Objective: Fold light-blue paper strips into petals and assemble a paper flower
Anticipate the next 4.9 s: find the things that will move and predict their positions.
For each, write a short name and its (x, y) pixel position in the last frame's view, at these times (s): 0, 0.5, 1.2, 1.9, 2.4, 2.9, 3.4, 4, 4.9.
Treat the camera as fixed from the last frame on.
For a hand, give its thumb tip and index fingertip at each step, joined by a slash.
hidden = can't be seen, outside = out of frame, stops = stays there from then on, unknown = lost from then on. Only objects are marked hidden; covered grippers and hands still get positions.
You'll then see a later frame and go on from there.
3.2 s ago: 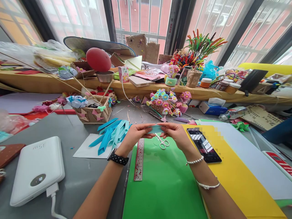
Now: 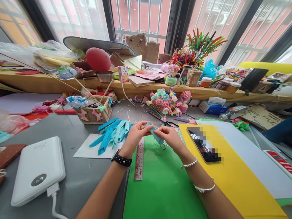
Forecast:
left hand: (153, 125)/(152, 124) (154, 127)/(151, 133) (158, 128)/(155, 131) (155, 127)/(151, 130) (152, 126)/(152, 124) (154, 129)/(158, 128) (152, 127)/(155, 126) (154, 124)/(157, 127) (155, 128)/(157, 128)
right hand: (154, 132)/(156, 136) (154, 132)/(156, 137) (157, 126)/(156, 133) (157, 127)/(157, 135) (154, 130)/(157, 134) (160, 129)/(159, 125) stops

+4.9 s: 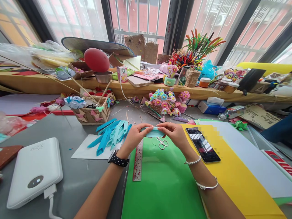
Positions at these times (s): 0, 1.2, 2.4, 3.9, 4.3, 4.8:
light-blue folded paper petal: (155, 132) (154, 133) (155, 134) (155, 134) (156, 136) (150, 123)
left hand: (154, 128)/(156, 129) (154, 128)/(155, 130) (154, 129)/(154, 131) (153, 130)/(154, 132) (155, 134)/(156, 136) (151, 125)/(150, 129)

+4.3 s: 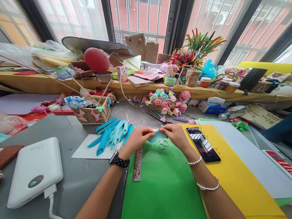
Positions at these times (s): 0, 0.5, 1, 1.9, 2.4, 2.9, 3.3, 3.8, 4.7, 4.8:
light-blue folded paper petal: (156, 136) (150, 122) (151, 129) (153, 132) stops
left hand: (155, 133)/(156, 135) (151, 125)/(150, 129) (151, 129)/(149, 129) (154, 133)/(155, 131) stops
right hand: (159, 130)/(158, 133) (155, 131)/(155, 129) (158, 129)/(157, 130) (158, 129)/(154, 129) (157, 130)/(154, 129) (157, 130)/(154, 129) (156, 131)/(154, 130) (156, 130)/(155, 132) stops

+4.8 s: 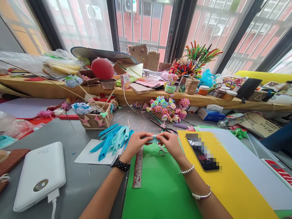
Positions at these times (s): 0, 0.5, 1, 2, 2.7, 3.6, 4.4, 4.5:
light-blue folded paper petal: (154, 139) (154, 139) (154, 138) (154, 136) (151, 134) (153, 134) (156, 134) (157, 134)
left hand: (154, 138)/(154, 137) (153, 137)/(153, 136) (151, 136)/(151, 137) (150, 132)/(148, 135) (151, 135)/(149, 130) (153, 136)/(153, 134) stops
right hand: (156, 136)/(156, 138) (157, 135)/(155, 137) (158, 135)/(157, 137) (160, 133)/(158, 136) (159, 136)/(154, 134) (157, 138)/(154, 134) (158, 136)/(158, 133) (158, 137)/(158, 133)

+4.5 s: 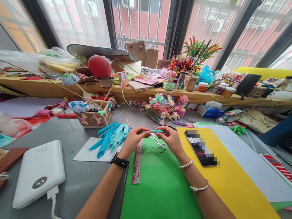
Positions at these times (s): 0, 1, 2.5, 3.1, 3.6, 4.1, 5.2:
light-blue folded paper petal: (155, 131) (155, 137) (149, 130) (152, 133) (154, 133) (155, 135) (153, 136)
light-blue folded paper petal: hidden hidden hidden hidden hidden (121, 132) (150, 134)
left hand: (151, 133)/(151, 132) (155, 138)/(155, 139) (151, 131)/(150, 132) (146, 130)/(145, 132) (115, 137)/(113, 135) (123, 131)/(123, 131) (154, 135)/(151, 133)
right hand: (156, 134)/(157, 130) (159, 131)/(160, 132) (151, 138)/(152, 142) (152, 138)/(153, 142) (153, 136)/(154, 140) (153, 137)/(153, 136) (149, 140)/(154, 139)

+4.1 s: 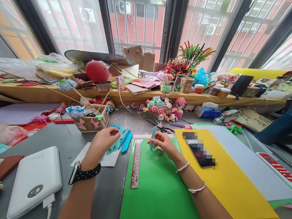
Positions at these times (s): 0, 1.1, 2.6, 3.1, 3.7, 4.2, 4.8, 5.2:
light-blue folded paper petal: (153, 137) (151, 139) (152, 144) (151, 140) (150, 140) (148, 135) (118, 128) (120, 128)
light-blue folded paper petal: (120, 136) (148, 137) (151, 144) (150, 140) (149, 141) (147, 135) (117, 129) (119, 129)
left hand: (121, 135)/(121, 135) (152, 138)/(150, 136) (155, 143)/(153, 142) (151, 137)/(153, 135) (151, 138)/(151, 138) (153, 135)/(152, 138) (123, 132)/(119, 134) (122, 131)/(120, 135)
right hand: (151, 140)/(151, 139) (147, 143)/(152, 142) (147, 152)/(154, 150) (153, 140)/(156, 145) (152, 141)/(153, 146) (151, 142)/(152, 147) (147, 141)/(150, 147) (148, 140)/(150, 147)

